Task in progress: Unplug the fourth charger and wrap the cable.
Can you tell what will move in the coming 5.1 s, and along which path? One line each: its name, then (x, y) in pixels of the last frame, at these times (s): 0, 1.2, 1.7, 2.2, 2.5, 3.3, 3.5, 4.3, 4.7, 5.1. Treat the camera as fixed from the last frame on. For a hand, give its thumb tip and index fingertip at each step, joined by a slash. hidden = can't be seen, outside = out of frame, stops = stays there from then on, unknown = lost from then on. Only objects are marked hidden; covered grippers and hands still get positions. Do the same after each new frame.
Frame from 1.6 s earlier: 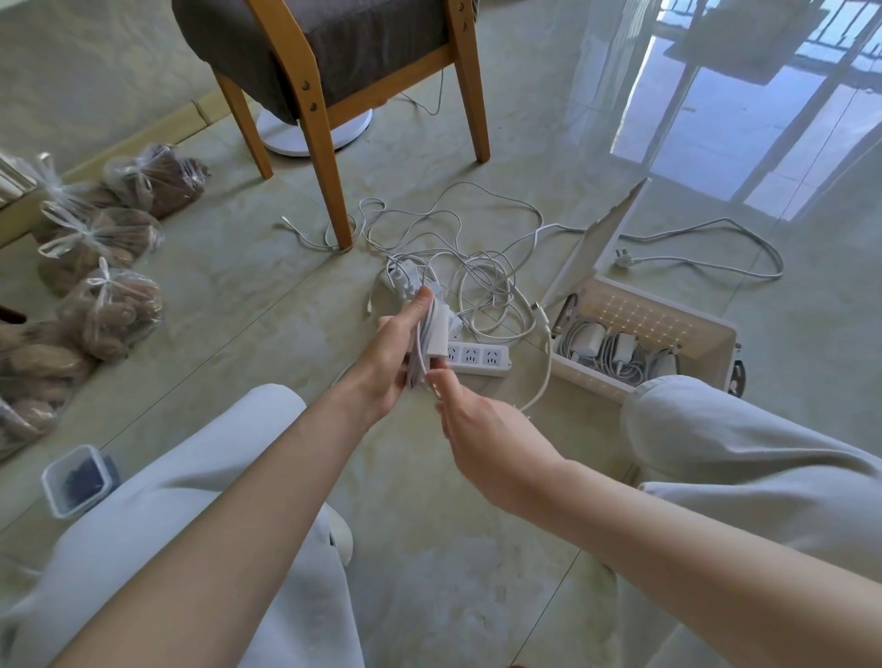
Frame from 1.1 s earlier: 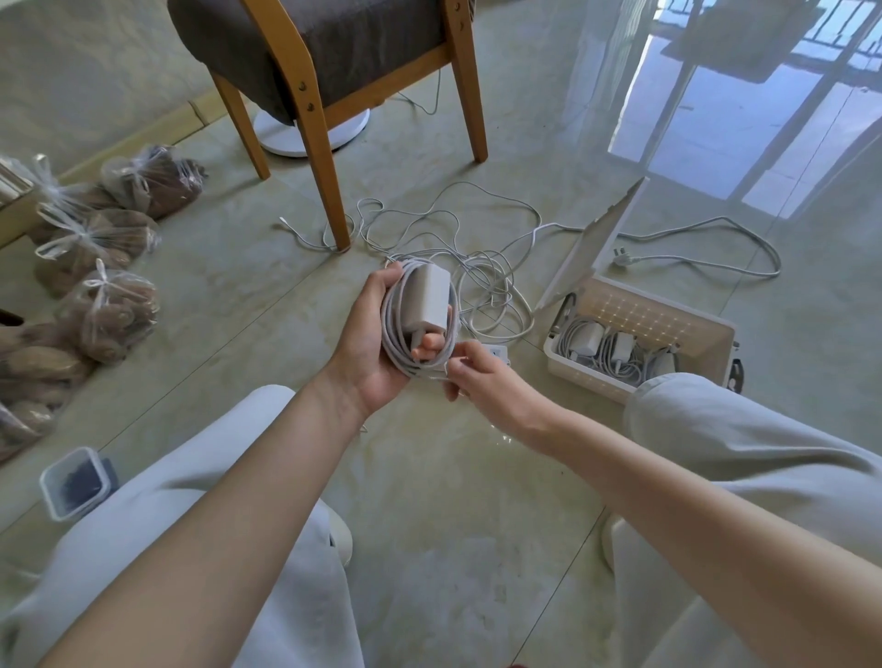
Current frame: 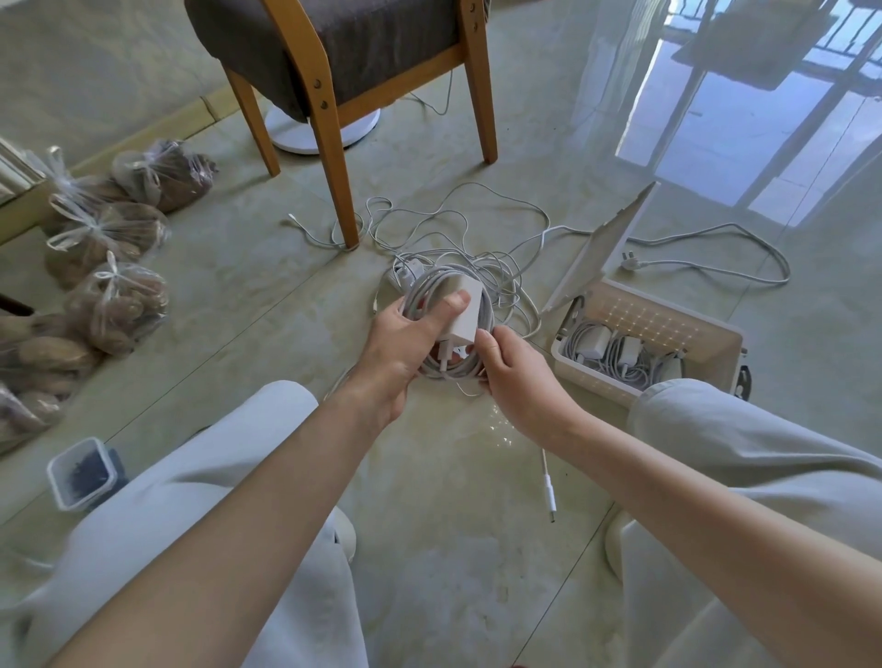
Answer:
white charger with thick cable: (456, 314) (424, 310) (414, 324) (445, 311) (459, 327) (454, 357) (459, 351) (463, 326) (457, 327) (453, 335)
left hand: (461, 295)/(457, 301) (426, 299)/(420, 312) (417, 312)/(414, 332) (440, 294)/(443, 322) (455, 310)/(465, 331) (458, 342)/(446, 356) (459, 335)/(453, 355) (457, 304)/(465, 331) (451, 305)/(452, 326) (447, 312)/(449, 331)
right hand: (475, 324)/(470, 355) (472, 339)/(464, 354) (506, 318)/(486, 341) (480, 352)/(470, 349) (476, 348)/(471, 334) (489, 334)/(490, 335) (507, 320)/(508, 324) (486, 340)/(476, 339) (475, 342)/(468, 325) (484, 363)/(477, 341)

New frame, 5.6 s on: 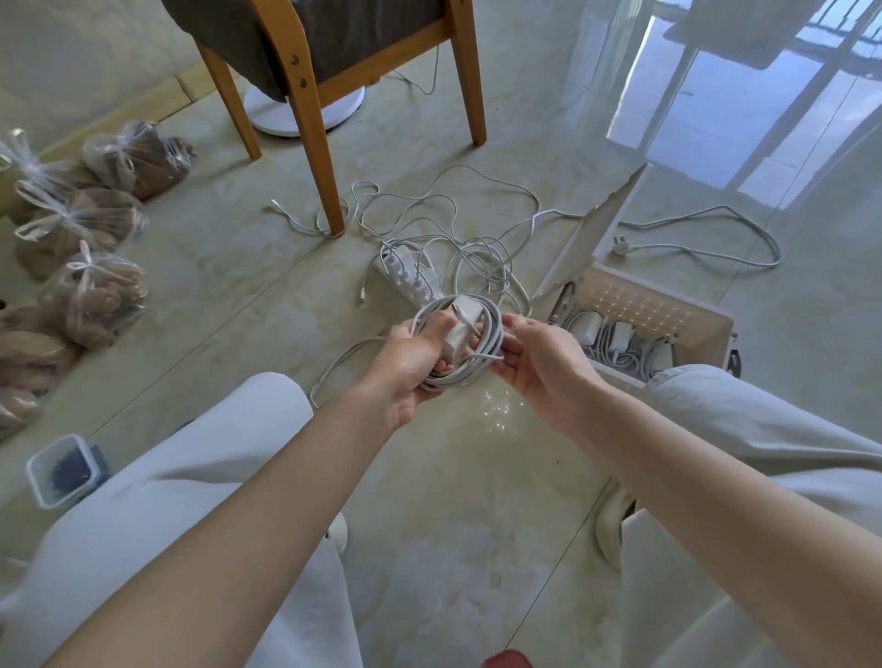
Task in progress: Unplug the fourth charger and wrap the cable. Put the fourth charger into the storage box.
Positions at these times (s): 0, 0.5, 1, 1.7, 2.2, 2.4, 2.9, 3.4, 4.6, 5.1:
white charger with thick cable: (462, 332) (469, 353) (455, 336) (478, 319) (485, 317) (486, 317) (486, 326) (481, 309) (587, 317) (586, 321)
left hand: (454, 311)/(454, 320) (478, 314)/(477, 327) (453, 312)/(450, 323) (481, 291)/(484, 303) (502, 288)/(498, 298) (501, 291)/(503, 295) (496, 315)/(494, 301) (480, 290)/(499, 301) (545, 343)/(562, 322) (553, 342)/(549, 344)
right hand: (499, 321)/(480, 311) (482, 327)/(489, 321) (486, 343)/(476, 345) (531, 289)/(518, 272) (507, 273)/(507, 285) (507, 276)/(518, 279) (501, 286)/(497, 294) (491, 267)/(478, 301) (608, 332)/(623, 318) (579, 347)/(577, 327)

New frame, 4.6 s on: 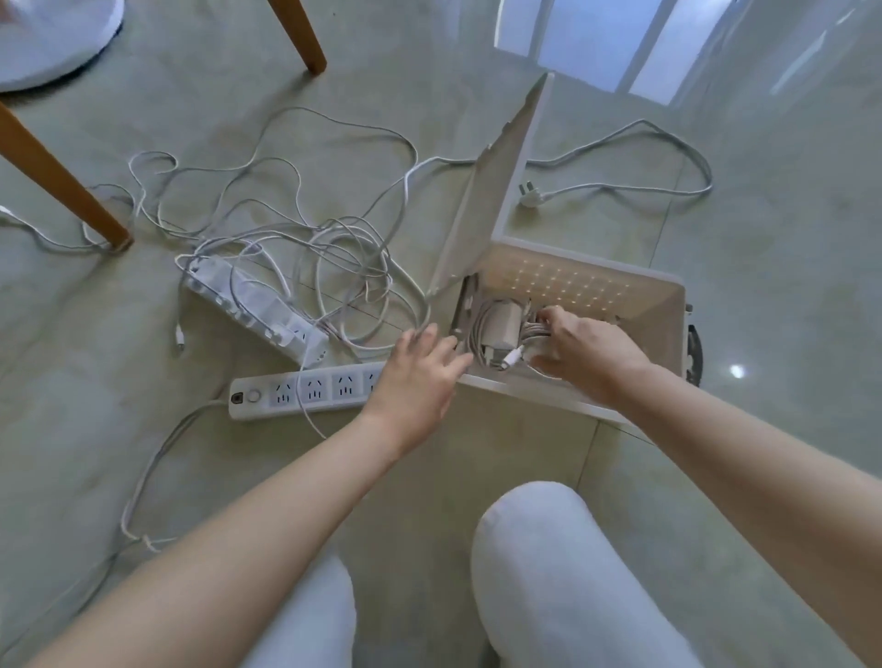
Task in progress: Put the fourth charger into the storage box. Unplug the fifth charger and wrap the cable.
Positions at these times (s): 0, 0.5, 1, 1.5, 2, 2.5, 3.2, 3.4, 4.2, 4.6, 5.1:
white charger with thick cable: (500, 328) (502, 323) (499, 319) (515, 358) stops
white charger with long cable: (277, 332) (277, 332) (277, 332) (277, 332) (275, 334) (305, 328) (316, 303) (315, 287) (293, 326) (261, 388) (70, 539)
left hand: (448, 381)/(467, 342) (461, 373)/(456, 373) (458, 373)/(460, 370) (247, 402)/(253, 380) (240, 369)/(230, 332) (288, 324)/(278, 297) (285, 315)/(276, 278) (287, 318)/(276, 280) (336, 349)/(316, 297) (303, 414)/(304, 362) (204, 479)/(133, 389)
right hand: (532, 349)/(550, 322) (498, 363)/(490, 333) (493, 366)/(475, 348) (306, 347)/(294, 317) (271, 339)/(272, 322) (292, 336)/(296, 327) (294, 315)/(309, 298) (293, 301)/(310, 282) (296, 314)/(304, 313) (254, 344)/(262, 291) (208, 440)/(308, 446)

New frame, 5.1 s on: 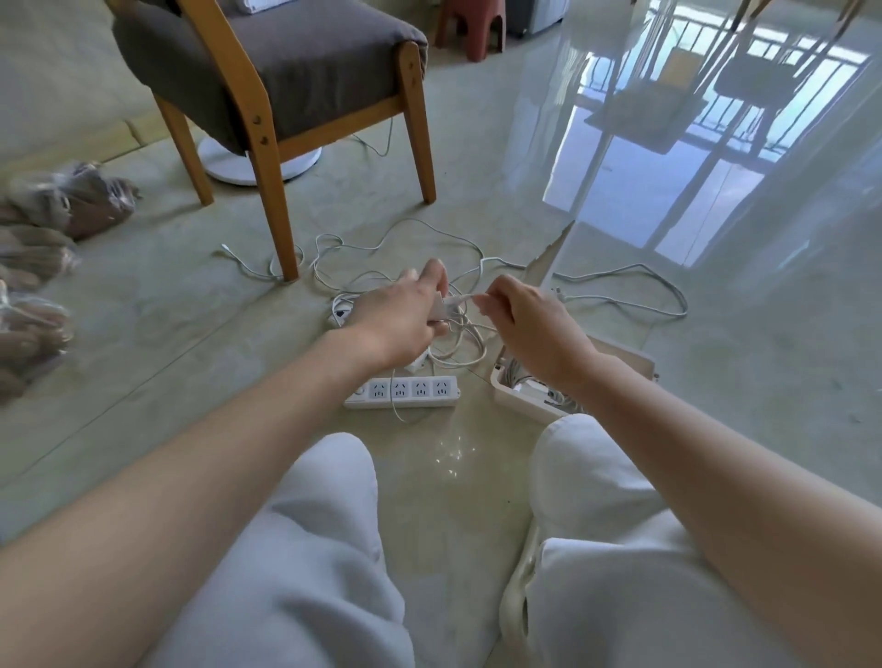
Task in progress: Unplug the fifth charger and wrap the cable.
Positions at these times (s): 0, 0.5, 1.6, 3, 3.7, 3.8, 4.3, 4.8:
white charger with long cable: (437, 306) (404, 274) (449, 357) (437, 340) (439, 333) (444, 333) (435, 313) (427, 355)
left hand: (448, 317)/(437, 286) (421, 247)/(416, 258) (474, 326)/(478, 341) (445, 308)/(469, 338) (449, 323)/(439, 310) (454, 326)/(441, 305) (452, 323)/(432, 293) (440, 366)/(431, 334)
right hand: (474, 289)/(486, 307) (499, 340)/(494, 360) (438, 366)/(443, 334) (429, 396)/(432, 351) (445, 368)/(435, 394) (446, 365)/(427, 384) (432, 380)/(412, 393) (446, 353)/(468, 364)

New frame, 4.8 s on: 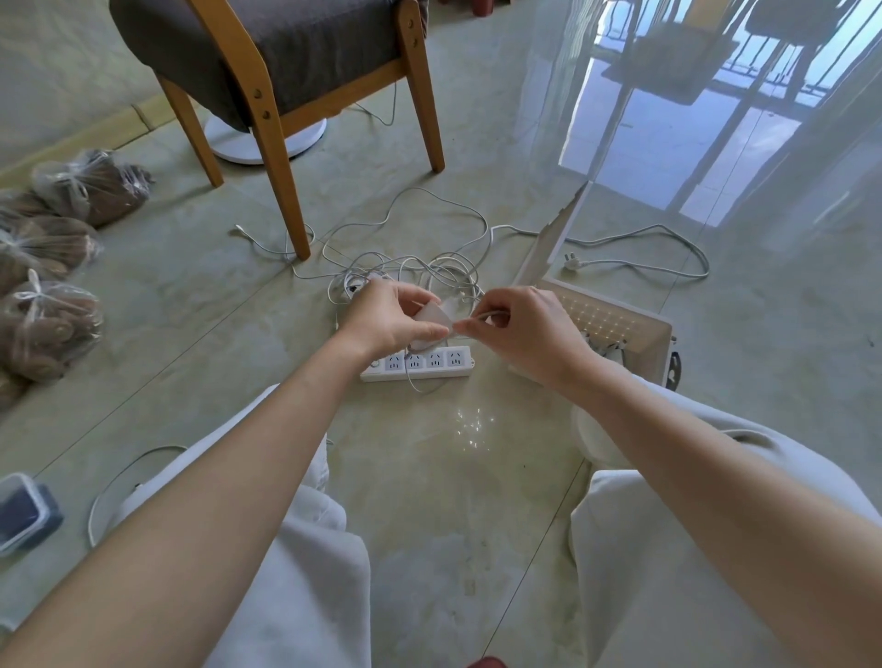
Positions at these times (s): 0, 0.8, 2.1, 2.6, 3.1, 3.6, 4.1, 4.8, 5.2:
white charger with long cable: (433, 322) (447, 310) (418, 272) (439, 319) (464, 316) (436, 260) (422, 272) (411, 263) (423, 335)
left hand: (447, 333)/(438, 302) (455, 311)/(459, 299) (422, 283)/(412, 260) (423, 317)/(448, 304) (461, 339)/(469, 306) (434, 259)/(427, 247) (441, 271)/(407, 254) (384, 279)/(399, 253) (419, 334)/(434, 324)
right hand: (452, 319)/(474, 330) (472, 303)/(466, 339) (433, 339)/(438, 351) (464, 317)/(474, 327) (486, 290)/(478, 316) (456, 297)/(441, 323) (437, 322)/(431, 347) (441, 314)/(436, 333) (473, 299)/(486, 311)

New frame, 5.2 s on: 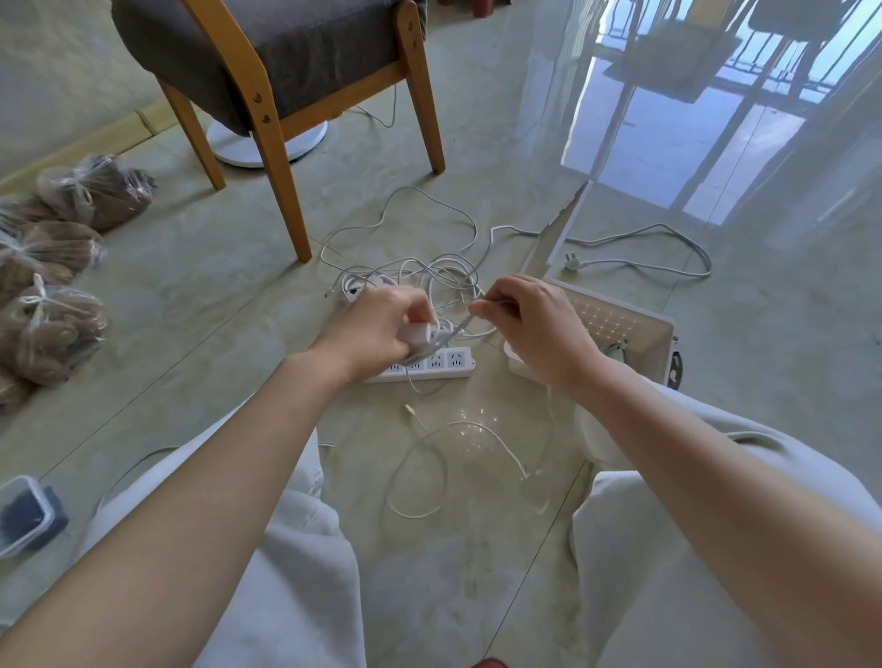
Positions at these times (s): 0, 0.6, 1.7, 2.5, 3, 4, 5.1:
white charger with long cable: (420, 336) (458, 299) (414, 310) (466, 331) (423, 261) (422, 325) (410, 251)
left hand: (416, 335)/(431, 325) (451, 303)/(459, 270) (404, 311)/(420, 295) (457, 338)/(469, 306) (419, 273)/(419, 255) (414, 321)/(430, 311) (415, 266)/(395, 236)
right hand: (470, 300)/(483, 312) (483, 293)/(472, 321) (446, 323)/(443, 356) (494, 270)/(455, 322) (448, 334)/(419, 330) (457, 315)/(472, 316) (446, 358)/(437, 371)

